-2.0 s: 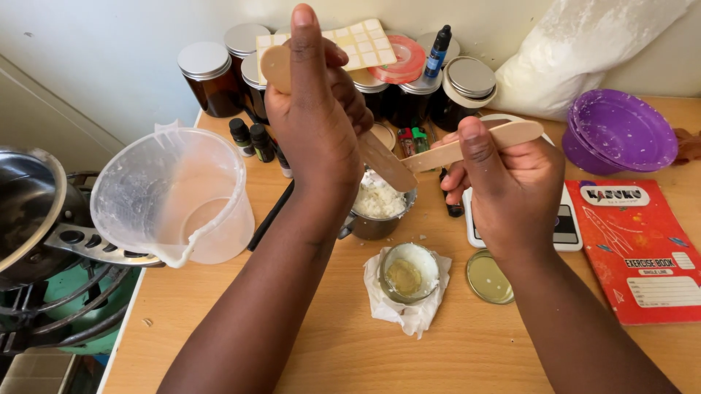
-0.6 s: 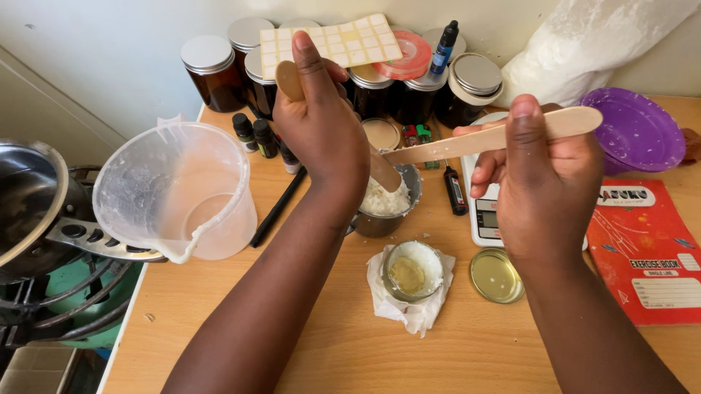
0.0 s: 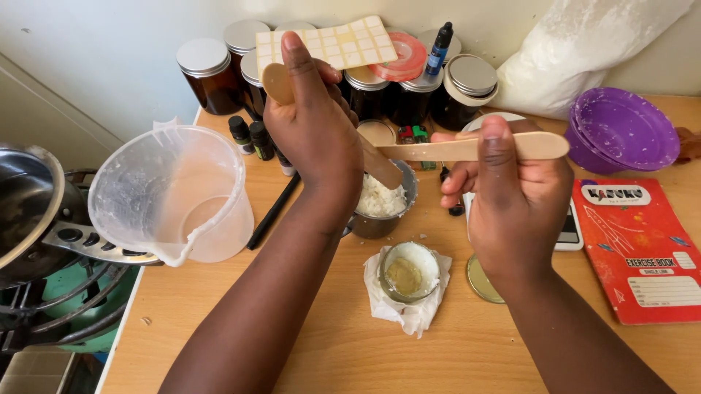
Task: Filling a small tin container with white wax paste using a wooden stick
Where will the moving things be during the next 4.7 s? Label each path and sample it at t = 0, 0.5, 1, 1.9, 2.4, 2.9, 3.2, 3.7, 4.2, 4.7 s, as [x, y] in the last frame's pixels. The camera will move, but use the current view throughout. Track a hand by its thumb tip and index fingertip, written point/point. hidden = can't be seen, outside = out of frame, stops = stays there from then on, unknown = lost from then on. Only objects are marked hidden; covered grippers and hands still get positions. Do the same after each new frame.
wooden stick: [471, 149] [490, 140] [492, 136] [476, 138] [434, 163] [469, 153] [513, 117] [501, 130] [491, 133] [483, 138]
left hand: [282, 43]/[329, 93] [294, 52]/[338, 97] [297, 50]/[337, 97] [296, 41]/[330, 89] [293, 37]/[328, 87] [294, 52]/[331, 96] [301, 44]/[329, 94] [340, 40]/[351, 95] [332, 32]/[339, 91] [319, 25]/[328, 87]
right hand: [492, 126]/[468, 144] [521, 106]/[504, 149] [524, 98]/[508, 140] [496, 129]/[459, 128] [441, 156]/[407, 157] [482, 139]/[453, 154] [566, 88]/[523, 107] [550, 95]/[512, 117] [526, 104]/[498, 120] [516, 104]/[484, 125]

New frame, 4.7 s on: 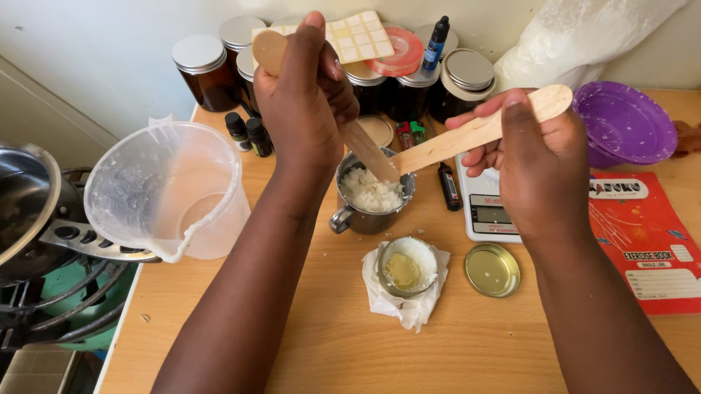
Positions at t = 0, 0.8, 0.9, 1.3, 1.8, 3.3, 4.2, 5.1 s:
wooden stick: [337, 116] [311, 111] [306, 107] [332, 119] [335, 124] [333, 131] stops
wooden stick: [480, 131] [480, 130] [484, 129] [486, 131] [495, 135] [478, 154] [505, 136] [493, 150]
left hand: [313, 17]/[323, 81] [249, 16]/[276, 65] [246, 12]/[269, 62] [289, 22]/[307, 75] [292, 35]/[311, 84] [291, 47]/[324, 87] [301, 48]/[326, 94] [306, 53]/[333, 98]
right hand: [512, 97]/[481, 118] [516, 91]/[489, 113] [523, 102]/[501, 111] [503, 90]/[494, 113] [536, 77]/[516, 133] [502, 105]/[487, 153] [557, 74]/[538, 130] [538, 103]/[506, 147]

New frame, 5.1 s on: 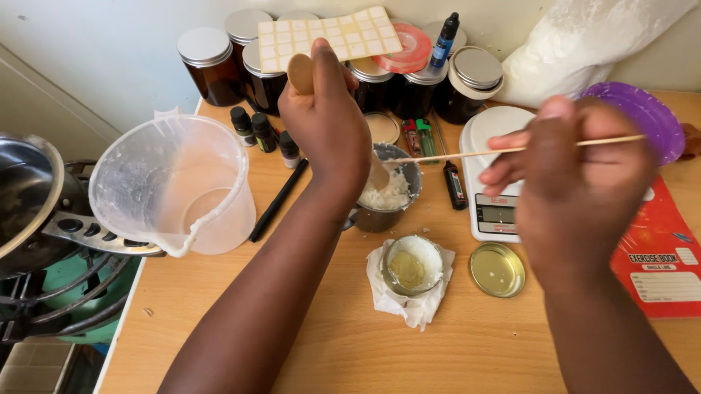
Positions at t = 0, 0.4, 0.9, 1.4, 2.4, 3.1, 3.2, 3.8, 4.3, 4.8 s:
wooden stick: [344, 127] [348, 127] [346, 130] [347, 125] [344, 113] [353, 107] [378, 103] [523, 157] [503, 233] [496, 253]
wooden stick: [508, 150] [481, 137] [454, 178] [521, 168] [500, 127] [465, 146] [455, 153] stops
small round greenish tin: [412, 265] [412, 265] [412, 265] [412, 265] [412, 265] [412, 265] [412, 265] [412, 265] [414, 270] [420, 280]
left hand: [318, 48]/[344, 95] [319, 42]/[344, 89] [309, 45]/[332, 89] [318, 44]/[341, 86] [325, 9]/[329, 68] outside/[357, 66] [395, 9]/[417, 36] [544, 242]/[488, 34] [418, 312]/[398, 237] [394, 304]/[390, 243]
right hand: [554, 103]/[519, 147] [505, 114]/[508, 100] [463, 182]/[433, 177] [545, 153]/[506, 159] [536, 98]/[507, 111] [535, 90]/[560, 73] [533, 97]/[547, 76] [516, 155]/[542, 110] [526, 221]/[532, 216] [500, 244]/[499, 230]

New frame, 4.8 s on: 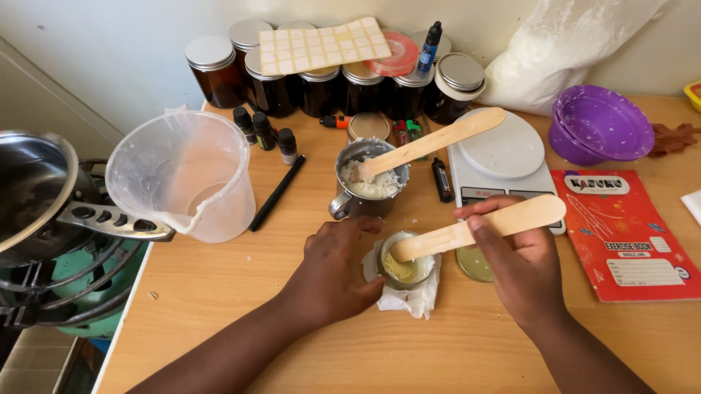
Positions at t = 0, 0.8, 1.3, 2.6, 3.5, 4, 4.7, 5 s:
wooden stick: [473, 231] [504, 246] [534, 223] [538, 122] [548, 122] [551, 118] [558, 116] [559, 114]
small round greenish tin: [406, 260] [417, 251] [438, 243] [426, 143] [429, 138] [432, 140] [446, 135] [448, 135]
crumpled white tissue: [410, 294] [400, 284] [409, 287] [404, 269] stops
left hand: [382, 283]/[379, 227] [387, 296]/[376, 236] [372, 283]/[376, 253] [371, 184]/[376, 123] [374, 188]/[358, 120] [370, 172]/[364, 132] [377, 175]/[359, 127] [369, 183]/[360, 125]
right hand: [476, 223]/[475, 210] [412, 286]/[444, 217] [445, 275]/[468, 202] [415, 163]/[452, 112] [419, 158]/[460, 108] [428, 160]/[466, 108] [440, 152]/[481, 104] [443, 153]/[483, 102]

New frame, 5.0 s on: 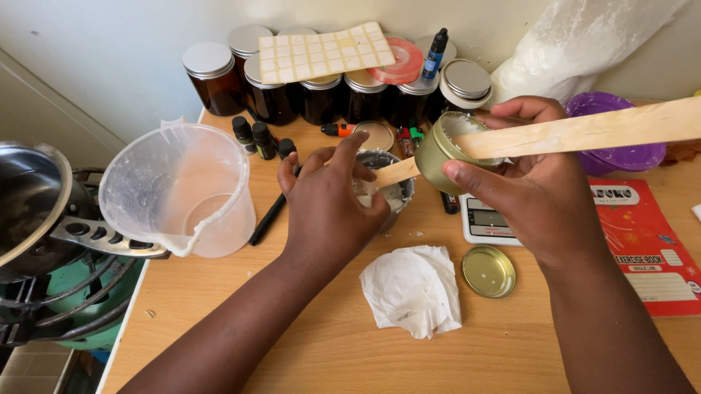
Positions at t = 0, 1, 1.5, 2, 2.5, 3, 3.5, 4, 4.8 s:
wooden stick: [578, 132] [546, 149] [531, 112] [527, 114] [528, 110] [536, 104] [533, 104] [523, 99] [520, 98]
small round greenish tin: [459, 152] [410, 180] [386, 155] [388, 155] [384, 152] [385, 150] [383, 149] [381, 147] [376, 145]
crumpled white tissue: [412, 289] [412, 289] [404, 303] [389, 321] stops
left hand: [374, 197]/[365, 137] [431, 223]/[381, 121] [413, 200]/[352, 97] [414, 200]/[356, 95] [410, 195]/[354, 93] [410, 195]/[354, 93] [410, 195]/[354, 93] [405, 190]/[351, 94] [403, 189]/[347, 93]
right hand: [453, 170]/[495, 117] [436, 225]/[446, 125] [427, 277]/[415, 276] [431, 237]/[418, 233] [344, 287]/[311, 266] [392, 277]/[363, 255] [423, 266]/[399, 242] [429, 229]/[400, 227] [427, 250]/[419, 258]

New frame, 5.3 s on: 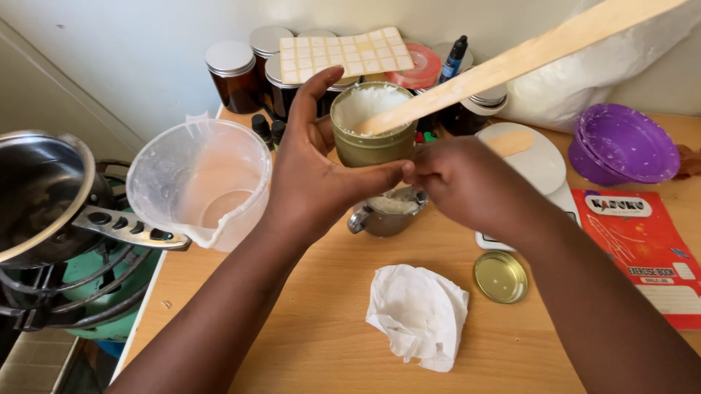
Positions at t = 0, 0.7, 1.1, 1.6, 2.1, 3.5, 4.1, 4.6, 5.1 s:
wooden stick: [520, 60] [514, 69] [541, 91] [547, 142] [524, 319] [504, 304] [499, 284] [502, 278] [502, 278]
small round greenish tin: [373, 125] [379, 126] [396, 142] [384, 212] [414, 291] [420, 289] [418, 283] stops
left hand: [405, 170]/[343, 74] [409, 173]/[347, 74] [425, 193]/[368, 89] [413, 265]/[364, 165] [433, 340]/[405, 235] [436, 330]/[400, 240] [442, 334]/[396, 235] [447, 327]/[395, 232] [446, 328]/[393, 232]
right hand: [409, 173]/[422, 192] [400, 186]/[380, 165] [421, 191]/[407, 173] [427, 191]/[436, 183] [443, 184]/[424, 168] [553, 228]/[528, 263] [700, 236]/[636, 230] outside/[620, 390] unknown

